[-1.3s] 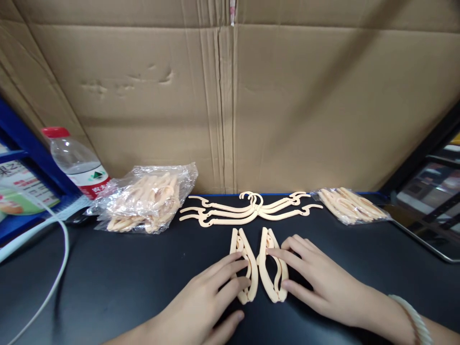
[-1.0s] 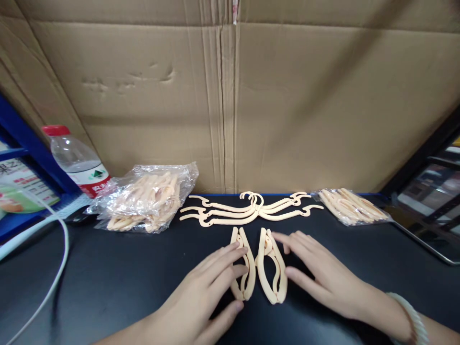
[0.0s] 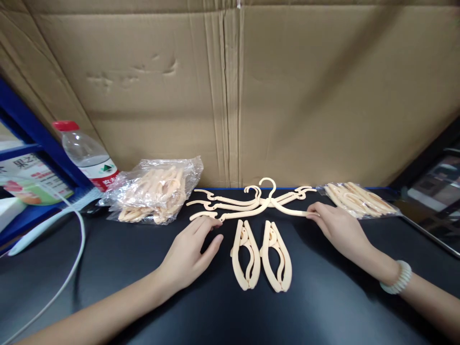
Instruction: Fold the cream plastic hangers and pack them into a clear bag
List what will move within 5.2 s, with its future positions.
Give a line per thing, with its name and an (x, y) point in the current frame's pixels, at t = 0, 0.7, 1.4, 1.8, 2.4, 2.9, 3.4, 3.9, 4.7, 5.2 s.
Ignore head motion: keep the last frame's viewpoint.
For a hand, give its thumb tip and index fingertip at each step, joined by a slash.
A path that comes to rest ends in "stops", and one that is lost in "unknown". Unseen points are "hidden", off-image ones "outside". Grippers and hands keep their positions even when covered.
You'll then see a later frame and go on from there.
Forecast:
cream folding hanger: (267, 203) (264, 203) (278, 191) (261, 218) (266, 229) (261, 222) (262, 227) (267, 268) (269, 287) (273, 295)
left hand: (219, 236)/(223, 228) (217, 242)/(219, 211) (211, 232)/(201, 204) (228, 253)/(232, 231) (225, 241)/(223, 241) (227, 237)/(221, 240) (224, 230)/(219, 228) (249, 260)/(240, 257) (259, 270)/(248, 267) (265, 280)/(258, 282)
right hand: (309, 213)/(311, 216) (314, 218)/(311, 218) (322, 213)/(318, 213) (311, 226)/(305, 225) (327, 221)/(309, 215) (316, 224)/(302, 218) (314, 223)/(315, 210) (297, 276)/(279, 268) outside/(258, 280) outside/(259, 294)

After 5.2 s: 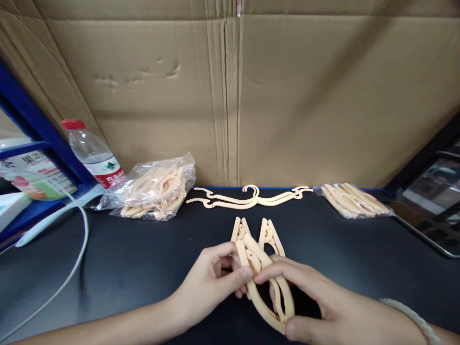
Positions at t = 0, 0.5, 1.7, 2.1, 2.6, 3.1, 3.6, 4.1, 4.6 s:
cream folding hanger: (266, 285) (270, 284) (295, 243) stops
cream folding hanger: (256, 201) (256, 201) (256, 201) (256, 201) (256, 201) (264, 199) (264, 196) (255, 225) (267, 222)
left hand: (258, 269)/(252, 273) (256, 265)/(253, 263) (242, 305)/(261, 273) (238, 291)/(259, 258) (222, 231)/(224, 209) (220, 229)/(225, 211) (216, 221)/(200, 189) (217, 262)/(221, 230) (219, 239)/(216, 226)
right hand: outside/(252, 282) (290, 305)/(261, 261) (307, 281)/(281, 236) (301, 241)/(282, 216) (297, 213)/(286, 199) (296, 206)/(294, 210) (308, 207)/(304, 208) (305, 226)/(299, 227) (328, 214)/(311, 211)

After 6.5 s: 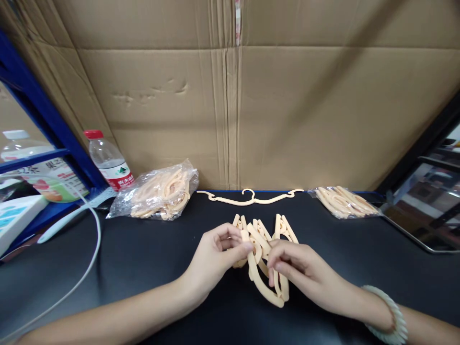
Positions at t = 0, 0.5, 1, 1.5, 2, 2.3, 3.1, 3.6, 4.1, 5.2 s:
cream folding hanger: (239, 236) (240, 240) (239, 240) (238, 236) (230, 223) (225, 225) stops
cream folding hanger: (262, 238) (262, 238) (262, 238) (263, 248) (252, 231) stops
cream folding hanger: (285, 233) (285, 233) (285, 233) (283, 241) (271, 226) stops
cream folding hanger: (266, 268) (305, 227) (308, 233) (301, 231) (290, 221) (292, 226) stops
cream folding hanger: (252, 200) (252, 200) (252, 200) (252, 200) (252, 200) (252, 201) (271, 175) (254, 223) stops
left hand: (256, 245)/(245, 243) (236, 247)/(243, 245) (231, 235)/(236, 235) (250, 296)/(266, 254) (247, 275)/(260, 237) (241, 263)/(255, 235) (218, 230)/(221, 212) (209, 219)/(202, 204) (214, 223)/(214, 213) (216, 224)/(213, 217)
right hand: (274, 263)/(266, 272) (305, 228)/(295, 225) (310, 236)/(305, 228) (284, 261)/(275, 224) (272, 229)/(266, 207) (288, 195)/(278, 192) (309, 188)/(306, 190) (303, 227)/(293, 228) (308, 225)/(295, 219) (300, 219)/(299, 205)

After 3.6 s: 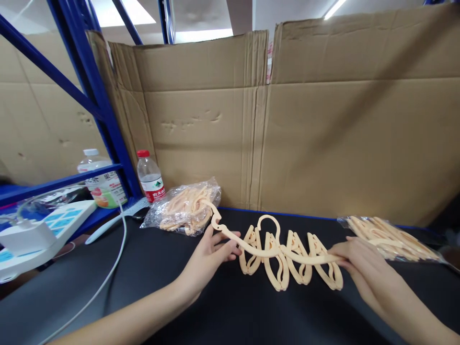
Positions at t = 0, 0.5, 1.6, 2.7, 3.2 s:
cream folding hanger: (280, 249) (280, 250) (282, 251) (292, 328) (261, 279)
left hand: (237, 239)/(228, 222) (242, 244)/(240, 233) (244, 245)/(239, 237) (283, 296)/(276, 294) (256, 250)/(253, 261)
right hand: (341, 263)/(328, 262) (347, 261)/(330, 251) (338, 253)/(334, 235) (302, 323)/(301, 340) (311, 286)/(314, 292)

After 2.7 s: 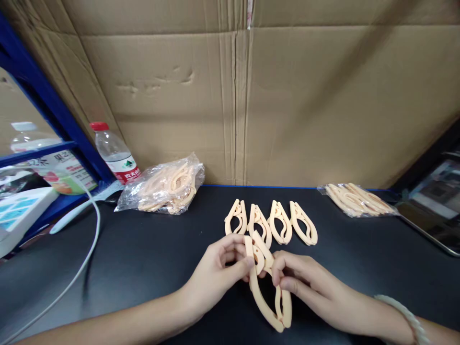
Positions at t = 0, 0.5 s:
cream folding hanger: (268, 285) (242, 247)
left hand: (262, 259)/(256, 258) (237, 222)/(235, 232)
right hand: (279, 278)/(277, 291) (288, 247)/(291, 252)

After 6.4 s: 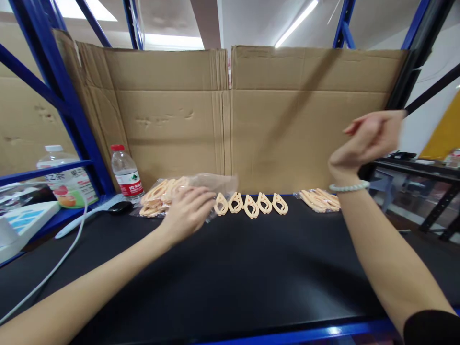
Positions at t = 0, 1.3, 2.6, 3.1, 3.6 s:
cream folding hanger: (280, 203) (291, 225) (299, 298) (255, 258) (264, 244)
clear plastic bag: (205, 192) (257, 252) (254, 251) (261, 247) (254, 250)
left hand: (209, 207)/(216, 204) (241, 295)/(254, 268) (241, 298)/(258, 260) (241, 304)/(260, 256) (242, 304)/(264, 262)
right hand: (358, 117)/(335, 121) (309, 240)/(294, 230) outside (257, 299)/(247, 276) (277, 271)/(267, 258)

